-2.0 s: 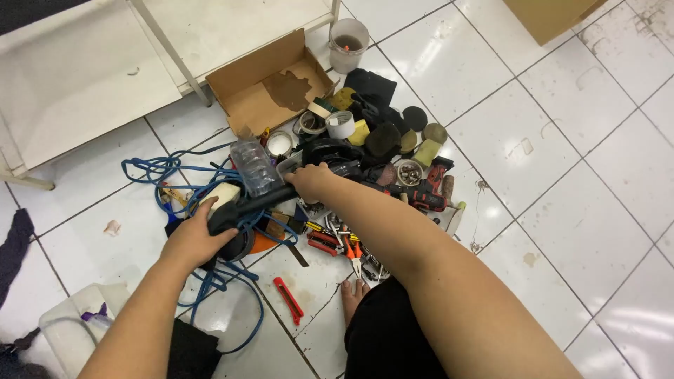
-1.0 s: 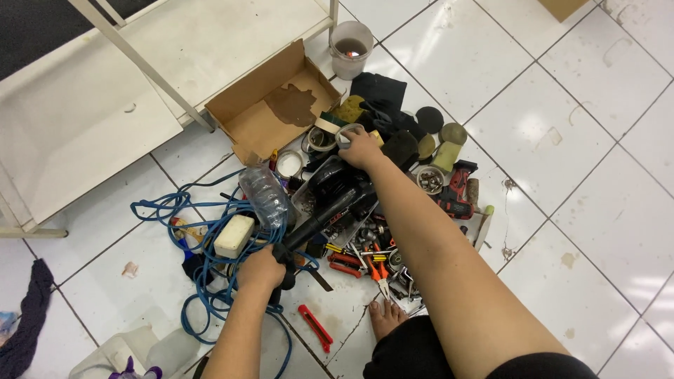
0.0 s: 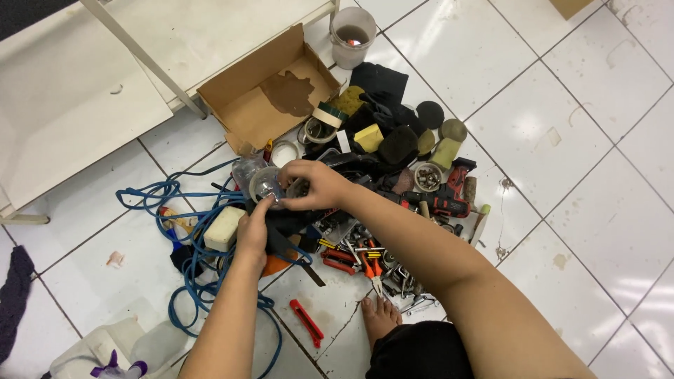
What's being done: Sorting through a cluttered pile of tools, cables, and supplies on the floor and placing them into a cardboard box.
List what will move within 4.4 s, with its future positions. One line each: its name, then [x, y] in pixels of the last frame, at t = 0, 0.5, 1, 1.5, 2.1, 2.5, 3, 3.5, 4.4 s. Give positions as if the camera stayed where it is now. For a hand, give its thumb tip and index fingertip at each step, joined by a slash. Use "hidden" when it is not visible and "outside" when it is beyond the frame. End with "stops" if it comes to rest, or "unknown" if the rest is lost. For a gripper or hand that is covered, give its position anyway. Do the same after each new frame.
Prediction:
black glove: [280, 230] [289, 236] [291, 239] [292, 242] [289, 248] [288, 245] [287, 242] [289, 246] [290, 250]
clear tape roll: [268, 186] [283, 198] [285, 200] [288, 202] [285, 207] [285, 205] [284, 201] [286, 206] [287, 209]
green tape roll: [332, 109] [324, 107] [323, 130] [329, 123] [322, 133] [357, 108] [305, 135] [305, 124] [294, 148]
cream masking tape roll: [326, 117] [319, 116] [319, 133] [324, 128] [316, 136] [345, 104] [302, 137] [300, 127] [290, 147]
white tape roll: [320, 130] [320, 130] [320, 130] [320, 130] [320, 130] [320, 130] hidden hidden [286, 141]
left hand: [279, 190]/[268, 201] [292, 196]/[279, 205] [290, 201]/[281, 209] [294, 204]/[282, 211] [293, 208]/[279, 217] [301, 207]/[284, 217] [297, 204]/[280, 214] [294, 211]/[281, 217] [292, 215]/[283, 219]
right hand: [278, 199]/[283, 188] [317, 146]/[326, 103] [321, 150]/[329, 142] [323, 146]/[327, 139] [315, 163]/[320, 140] [327, 112]/[339, 115] [315, 151]/[313, 148] [310, 145]/[309, 141] [298, 165]/[301, 148]

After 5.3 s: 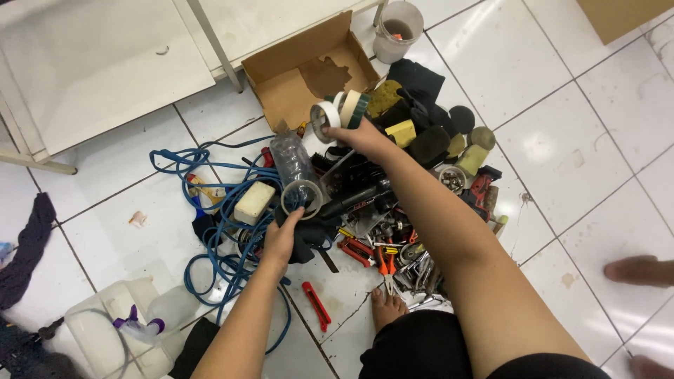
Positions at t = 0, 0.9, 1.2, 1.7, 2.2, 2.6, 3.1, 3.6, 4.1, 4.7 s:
black glove: [304, 238] outside outside outside [177, 376] outside outside outside outside outside
clear tape roll: [301, 198] [74, 377] outside [213, 364] outside outside outside [201, 378] outside outside
green tape roll: [359, 111] [129, 281] [165, 354] [252, 324] [216, 357] [217, 338] [206, 347] [227, 335] [190, 346] [147, 378]
cream masking tape roll: [349, 107] [112, 286] [150, 358] [241, 326] [208, 361] [209, 343] [196, 351] [217, 339] [181, 350] [137, 378]
white tape roll: [324, 121] [78, 352] outside [214, 369] outside outside outside outside outside outside
translucent plastic tub: [111, 321] [111, 321] [111, 321] [111, 321] [129, 339] outside [128, 374] [134, 375] outside outside
left hand: [311, 199]/[292, 211] outside/[86, 376] outside outside outside/[156, 369] outside/[168, 377] outside outside outside outside
right hand: [320, 131]/[334, 116] [72, 361]/[125, 284] outside/[153, 338] [224, 371]/[233, 330] outside/[214, 364] outside/[211, 348] outside/[201, 353] outside/[230, 339] outside/[192, 349] outside/[140, 371]

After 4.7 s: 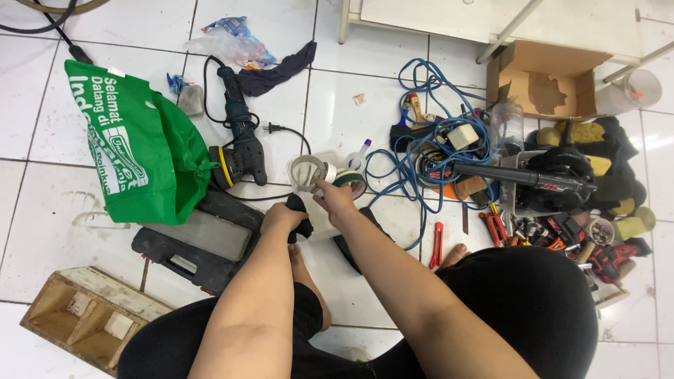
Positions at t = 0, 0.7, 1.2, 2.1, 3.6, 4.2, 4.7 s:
black glove: [300, 219] [298, 216] [304, 219] [305, 220] [297, 222] [322, 260] [310, 250]
green tape roll: [351, 184] [341, 200] [348, 197] [337, 204] [320, 194] [337, 226] hidden
cream masking tape roll: [345, 179] [340, 191] [345, 189] [335, 193] [322, 186] [337, 221] [331, 216]
white tape roll: [325, 176] [324, 185] [329, 185] [333, 187] [317, 197] [334, 230] [316, 222]
left hand: [302, 217]/[291, 211] [299, 217]/[300, 220] [303, 219]/[301, 217] [303, 220]/[299, 216] [332, 209]/[297, 183] [348, 246]/[326, 202] [316, 216]/[319, 200]
right hand: [311, 177]/[335, 181] [308, 185]/[329, 193] [312, 184]/[331, 191] [319, 215]/[330, 200] [326, 198]/[324, 186] [340, 210]/[346, 224] [334, 183]/[331, 212]

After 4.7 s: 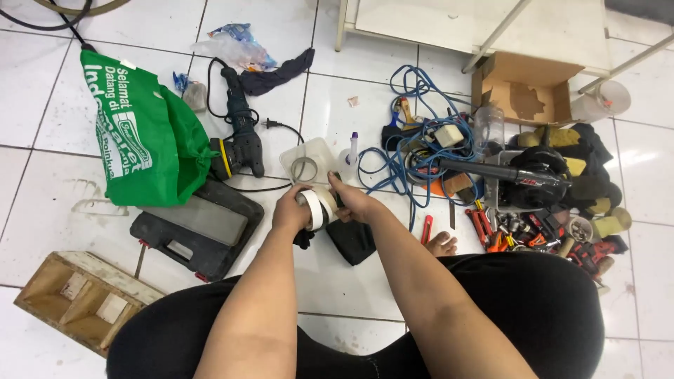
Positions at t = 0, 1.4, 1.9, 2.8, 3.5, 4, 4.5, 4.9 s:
black glove: [303, 236] [288, 214] [295, 220] [305, 205] [304, 213] [311, 219] [321, 213] [314, 207]
green tape roll: hidden hidden [285, 190] [285, 181] [285, 183] [303, 184] [332, 172] [319, 166]
cream masking tape roll: [324, 204] [271, 179] [286, 183] [319, 193] [319, 193] hidden hidden hidden
white tape roll: [311, 210] [261, 194] [274, 196] [274, 190] [276, 193] [294, 191] [303, 188] [297, 183]
left hand: [310, 204]/[314, 189] [259, 190]/[244, 199] [272, 191]/[257, 195] [275, 185]/[263, 196] [281, 190]/[269, 202] [295, 191]/[285, 194] [296, 188]/[292, 192] [290, 189]/[283, 192]
right hand: [328, 171]/[325, 199] [314, 211]/[309, 200] [315, 190]/[313, 183] [328, 210]/[329, 208] [329, 208]/[330, 211] [311, 172]/[314, 177] [329, 177]/[333, 178] [321, 169]/[325, 168]

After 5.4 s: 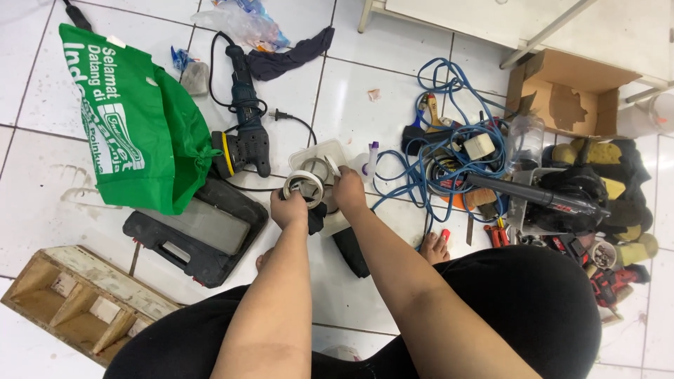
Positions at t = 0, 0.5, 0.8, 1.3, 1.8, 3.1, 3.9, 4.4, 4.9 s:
black glove: [315, 218] [317, 218] [322, 222] [337, 224] [320, 212] [305, 207] [324, 231] [330, 239] [316, 228]
green tape roll: [333, 167] [330, 165] [332, 168] [343, 181] [340, 180] stops
white tape roll: [303, 188] [304, 188] [309, 193] [319, 197] [294, 195] [275, 199] [305, 194] [345, 200] [306, 198]
left hand: [292, 193]/[284, 190] [298, 190]/[290, 185] [308, 195]/[296, 191] [331, 188]/[314, 190] [295, 190]/[286, 200] [272, 196]/[280, 198] [314, 198]/[304, 199] [338, 206]/[325, 207] [297, 207]/[298, 211]
right hand: [339, 178]/[341, 171] [329, 176]/[325, 171] [328, 181]/[326, 188] [365, 181]/[353, 186] [344, 192]/[349, 201] [329, 220]/[330, 217] [341, 198]/[336, 195] [353, 202]/[357, 198] [338, 200]/[338, 192]

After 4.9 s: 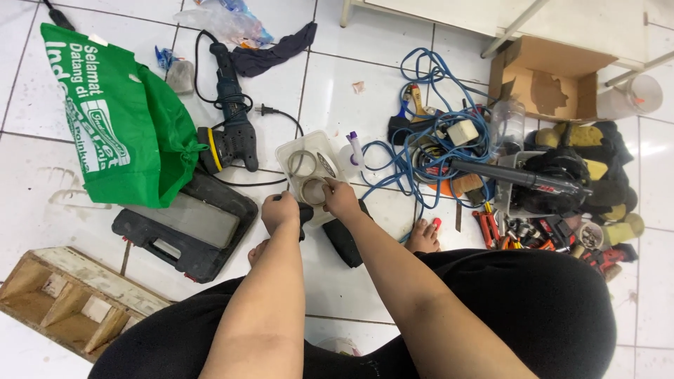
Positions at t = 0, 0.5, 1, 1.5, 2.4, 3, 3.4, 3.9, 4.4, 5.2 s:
black glove: [303, 215] [302, 227] [306, 231] [306, 230] [306, 229] [322, 263] [341, 276] [375, 282] [401, 277] [393, 275]
white tape roll: [292, 185] [290, 185] [318, 166] [320, 167] [311, 157] stops
left hand: [283, 194]/[285, 199] [300, 201]/[292, 203] [302, 208]/[297, 210] [303, 206]/[299, 210] [307, 203]/[295, 207] [342, 252]/[319, 241] [361, 262]/[346, 254] [390, 274]/[381, 260] [416, 270]/[404, 259] [407, 263]/[398, 257]
right hand: [325, 187]/[325, 180] [326, 189]/[332, 178] [325, 180]/[329, 173] [322, 174]/[327, 174] [315, 171]/[317, 157] [341, 208]/[338, 195] [372, 241]/[374, 229] [393, 256]/[391, 246] [406, 256]/[404, 252] [417, 245]/[418, 237]

